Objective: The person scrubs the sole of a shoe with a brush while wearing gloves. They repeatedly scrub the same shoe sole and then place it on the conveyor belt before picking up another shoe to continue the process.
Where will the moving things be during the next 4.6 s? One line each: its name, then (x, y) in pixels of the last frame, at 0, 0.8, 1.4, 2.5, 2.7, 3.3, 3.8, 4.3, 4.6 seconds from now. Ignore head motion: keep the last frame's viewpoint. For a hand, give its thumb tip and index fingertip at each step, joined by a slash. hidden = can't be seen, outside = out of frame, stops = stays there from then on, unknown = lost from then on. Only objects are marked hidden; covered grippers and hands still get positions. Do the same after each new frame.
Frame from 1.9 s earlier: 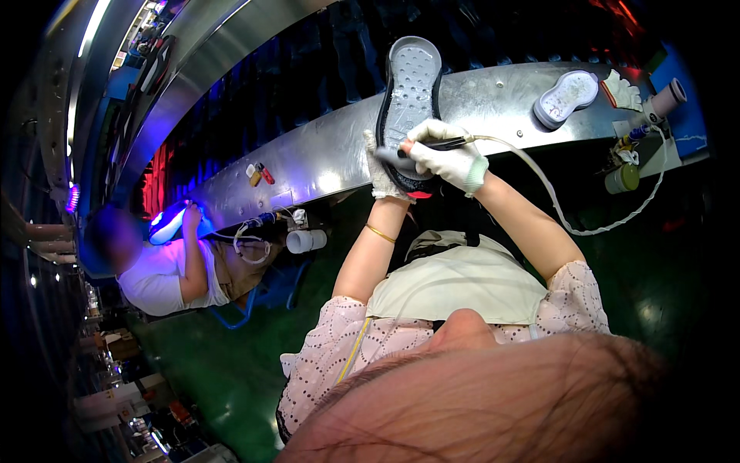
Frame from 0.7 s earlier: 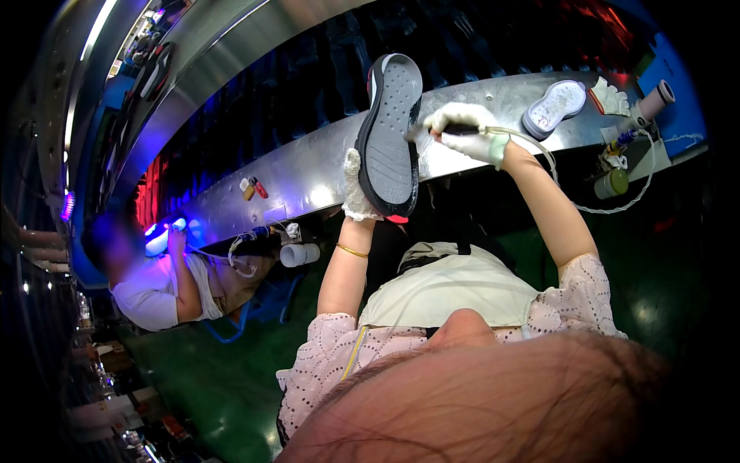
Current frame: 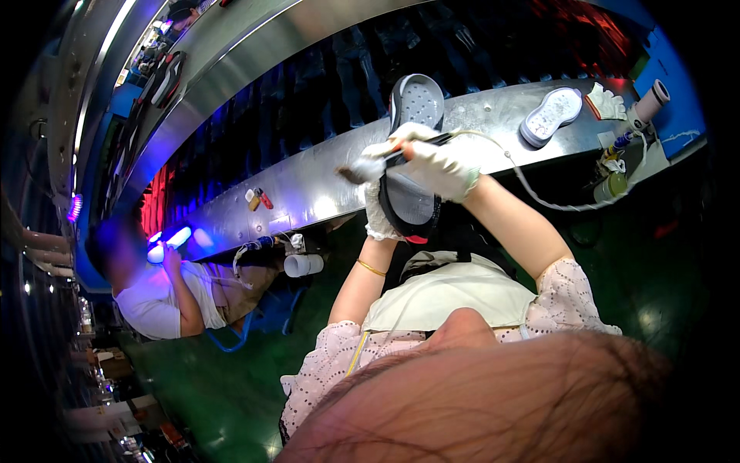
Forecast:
black and grey shoe sole with red toe: (413, 150) (414, 163) (423, 153) (392, 142) (392, 142) (392, 150) (395, 146) (356, 108) outside
black-handled brush with hose: (393, 156) (422, 132) (400, 158) (449, 161) (447, 169) (434, 145) (446, 146) (462, 133) (520, 115)
left hand: (370, 173)/(404, 156) (368, 173)/(407, 156) (382, 170)/(410, 152) (354, 161)/(387, 141) (354, 163)/(385, 142) (351, 170)/(391, 147) (366, 173)/(390, 151) (295, 150)/(345, 109) outside
right hand: (400, 145)/(388, 146) (441, 124)/(430, 122) (418, 147)/(408, 145) (436, 153)/(440, 160) (432, 164)/(438, 171) (428, 144)/(426, 140) (426, 149)/(439, 155) (471, 121)/(457, 123) (536, 103)/(524, 100)

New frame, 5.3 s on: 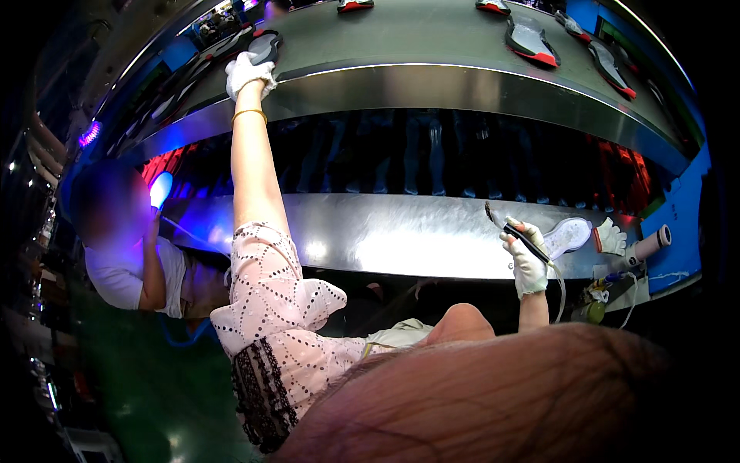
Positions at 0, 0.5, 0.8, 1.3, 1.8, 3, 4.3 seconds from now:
black and grey shoe sole with red toe: (262, 50) (341, 132) (412, 233) (420, 240) (416, 275) (410, 271) (408, 271)
black-handled brush with hose: (517, 235) (513, 235) (504, 246) (501, 251) (480, 248) (449, 266) (430, 268)
left hand: (271, 67)/(252, 58) (328, 215)/(311, 202) (396, 287)/(390, 274) (416, 244)/(402, 240) (386, 240)/(428, 237) (364, 231)/(400, 213) (359, 239)/(392, 225)
right hand: (508, 238)/(516, 227) (506, 237)/(511, 226) (497, 247)/(501, 237) (492, 254)/(495, 243) (474, 246)/(477, 236) (438, 272)/(442, 264) (414, 274)/(416, 260)

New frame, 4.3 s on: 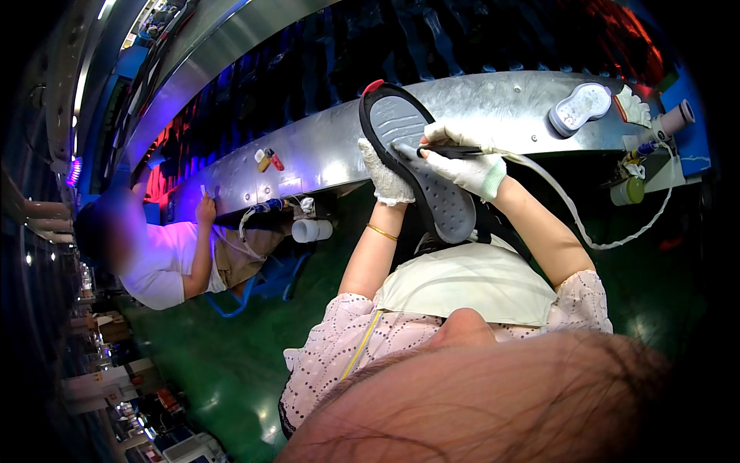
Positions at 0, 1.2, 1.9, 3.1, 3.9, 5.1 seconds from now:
black and grey shoe sole with red toe: (416, 160) (378, 113) (367, 110) (389, 79) (409, 107) (389, 94)
black-handled brush with hose: (439, 150) (439, 166) (434, 160) (461, 153) (454, 133) (445, 133)
left hand: (357, 142)/(390, 119) (348, 140)/(402, 94) (338, 141)/(388, 86) (356, 100)/(409, 78) (398, 80)/(416, 89) (363, 83)/(391, 82)
right hand: (423, 161)/(421, 146) (431, 165)/(433, 156) (422, 162)/(423, 155) (453, 167)/(449, 161) (451, 150)/(449, 146) (441, 148)/(440, 146)

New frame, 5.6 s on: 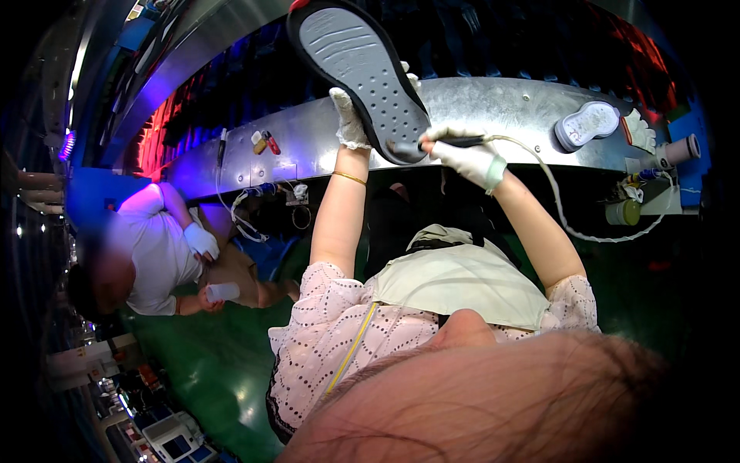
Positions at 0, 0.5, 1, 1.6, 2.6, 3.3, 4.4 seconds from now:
black and grey shoe sole with red toe: (364, 81) (363, 98) (375, 100) (374, 104) (414, 107) (383, 78) (421, 129)
black-handled brush with hose: (439, 144) (443, 154) (428, 150) (443, 156) (461, 151) (483, 107) (449, 157)
left hand: (327, 98)/(392, 63) (328, 116)/(390, 72) (342, 119)/(404, 83) (340, 119)/(400, 82) (408, 81)/(427, 91) (349, 86)/(378, 77) (387, 120)/(420, 110)
right hand: (430, 148)/(428, 145) (422, 149)/(421, 144) (416, 148)/(417, 144) (428, 159)/(429, 155) (451, 162)/(452, 159) (473, 122)/(473, 112) (441, 154)/(438, 141)

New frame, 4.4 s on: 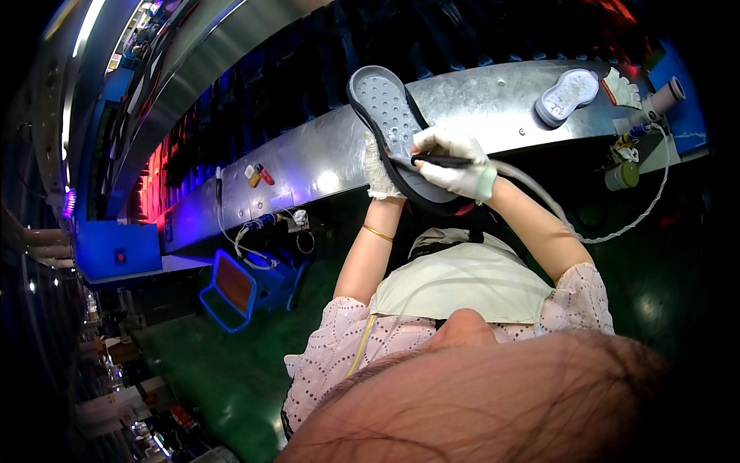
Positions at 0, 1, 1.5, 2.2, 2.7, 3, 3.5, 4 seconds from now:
black and grey shoe sole with red toe: (401, 137) (397, 116) (387, 112) (372, 95) (380, 92) (390, 94) (432, 119) (420, 154)
black-handled brush with hose: (430, 160) (433, 167) (434, 151) (433, 156) (428, 174) (425, 162) (420, 157) (443, 151)
left hand: (366, 134)/(396, 118) (353, 151)/(390, 120) (345, 146)/(381, 114) (330, 138)/(372, 98) (326, 133)/(358, 106) (333, 118)/(369, 98) (383, 107)/(405, 109) (398, 122)/(418, 133)
right hand: (421, 159)/(417, 147) (417, 169)/(420, 162) (418, 156)/(423, 154) (420, 163)/(422, 159) (420, 175)/(420, 172) (422, 173)/(421, 166) (418, 174)/(414, 169) (440, 171)/(436, 167)

